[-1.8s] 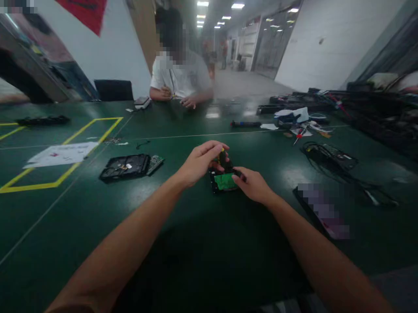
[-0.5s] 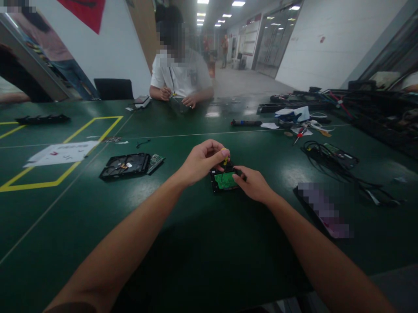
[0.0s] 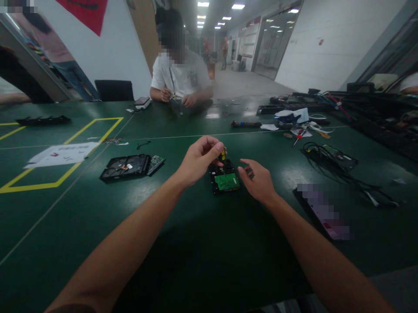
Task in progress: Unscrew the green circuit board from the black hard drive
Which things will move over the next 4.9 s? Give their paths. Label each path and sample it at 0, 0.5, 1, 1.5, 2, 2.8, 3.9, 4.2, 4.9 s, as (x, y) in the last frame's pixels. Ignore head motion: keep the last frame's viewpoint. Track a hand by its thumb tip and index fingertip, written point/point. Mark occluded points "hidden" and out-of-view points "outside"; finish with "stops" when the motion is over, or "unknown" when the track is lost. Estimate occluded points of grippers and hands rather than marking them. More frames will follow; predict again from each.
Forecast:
black and yellow screwdriver: (223, 156) (244, 160) (234, 151) (225, 149) (228, 150) (227, 154) (241, 169) (241, 179) (237, 182)
black hard drive with green circuit board: (225, 178) (225, 178) (224, 178) (222, 180) (219, 188) (215, 190) (214, 186) (216, 185) (218, 184)
left hand: (223, 144)/(221, 148) (223, 148)/(227, 145) (209, 154)/(211, 154) (207, 162)/(208, 161) (210, 203)/(208, 169) (213, 208)/(214, 171) (218, 200)/(207, 175) (221, 198)/(214, 173) (218, 198)/(217, 179)
right hand: (240, 167)/(240, 159) (245, 167)/(248, 147) (229, 155)/(232, 156) (221, 158)/(228, 153) (226, 158)/(231, 155) (227, 158)/(228, 156) (239, 171)/(238, 167) (236, 179)/(232, 178) (234, 181)/(229, 181)

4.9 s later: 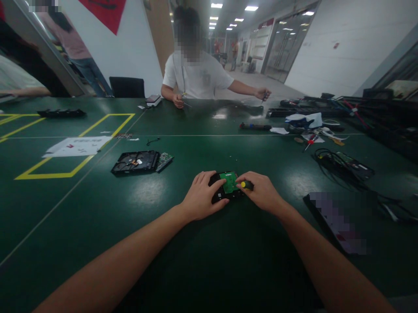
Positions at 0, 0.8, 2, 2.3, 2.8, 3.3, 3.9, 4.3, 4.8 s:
black and yellow screwdriver: (246, 185) (264, 163) (256, 165) (256, 164) (254, 165) (253, 165) (252, 166) (251, 167) (250, 169)
right hand: (243, 184)/(237, 183) (257, 165)/(258, 155) (250, 172)/(259, 152) (249, 172)/(257, 152) (250, 174)/(256, 153) (248, 173)/(255, 153) (248, 174)/(253, 154) (247, 175)/(252, 155) (246, 176)/(250, 157)

